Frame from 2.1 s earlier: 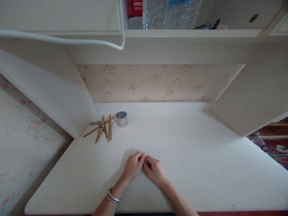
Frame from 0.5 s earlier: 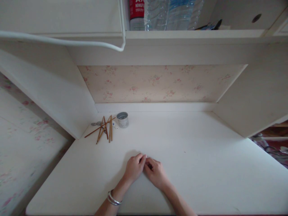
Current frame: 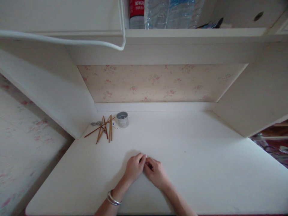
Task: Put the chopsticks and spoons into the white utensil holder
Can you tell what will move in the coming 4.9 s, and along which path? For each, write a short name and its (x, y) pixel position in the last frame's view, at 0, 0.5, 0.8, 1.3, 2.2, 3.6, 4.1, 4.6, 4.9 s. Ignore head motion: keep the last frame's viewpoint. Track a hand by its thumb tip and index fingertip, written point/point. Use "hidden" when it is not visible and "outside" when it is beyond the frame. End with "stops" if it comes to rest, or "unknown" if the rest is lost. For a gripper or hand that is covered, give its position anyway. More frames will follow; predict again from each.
white perforated utensil holder: (122, 119) (122, 119) (122, 119) (122, 119) (122, 119) (157, 141) (160, 145) stops
round metal spoon: (100, 125) (100, 125) (100, 125) (100, 125) (100, 125) (100, 125) (100, 125) (107, 129) (112, 132)
left hand: (145, 155)/(144, 163) (146, 155)/(144, 163) (145, 155)/(144, 163) (145, 155)/(144, 163) (143, 152)/(142, 161) (147, 158)/(144, 167) (133, 144)/(132, 150) unknown
right hand: (145, 164)/(143, 166) (145, 164)/(143, 166) (145, 163)/(143, 166) (144, 164)/(143, 166) (144, 147)/(141, 148) (160, 146)/(158, 145) (164, 155)/(163, 145) (180, 154)/(179, 152) (178, 153)/(176, 151)

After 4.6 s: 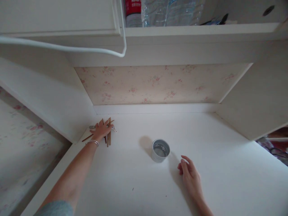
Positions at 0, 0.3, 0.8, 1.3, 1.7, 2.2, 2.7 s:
dark brown chopstick: (100, 132) (102, 133) (120, 152) (122, 152) (122, 151) (123, 152) (126, 141)
light wooden chopstick: (111, 134) (112, 136) (130, 161) stops
dark brown chopstick: (106, 133) (107, 134) (125, 155) (127, 157) stops
light wooden chopstick: (109, 137) (110, 139) (128, 163) stops
light wooden chopstick: (111, 135) (112, 137) (131, 161) stops
white ceramic spoon: (114, 129) (116, 132) (137, 156) stops
slim metal spoon: (93, 127) (96, 128) (115, 142) stops
round metal spoon: (105, 133) (110, 137) (120, 143) (122, 146) stops
right hand: (182, 161)/(180, 157) (180, 159)/(177, 157) (178, 161)/(175, 158) (178, 161)/(175, 159) (177, 161)/(174, 159) (173, 164)/(175, 155) (154, 159)/(162, 145)

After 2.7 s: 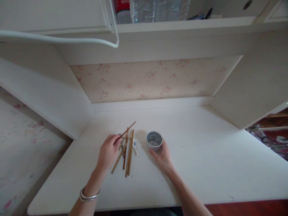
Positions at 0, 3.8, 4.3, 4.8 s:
white perforated utensil holder: (154, 142) hidden (157, 149) (157, 149)
dark brown chopstick: (124, 133) hidden (161, 132) (159, 133)
light wooden chopstick: (130, 152) (120, 147) (177, 130) (159, 134)
right hand: (150, 149)/(158, 137) (122, 149)/(119, 149) (173, 132)/(180, 123) (160, 135)/(158, 135)

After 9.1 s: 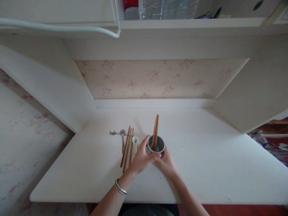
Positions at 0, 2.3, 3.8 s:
dark brown chopstick: (126, 146) (156, 122) (157, 133)
left hand: (159, 154)/(150, 135) (161, 158)/(154, 139) (154, 164)/(149, 147)
right hand: (152, 154)/(156, 141) (152, 126)/(152, 121) (153, 155)/(160, 139)

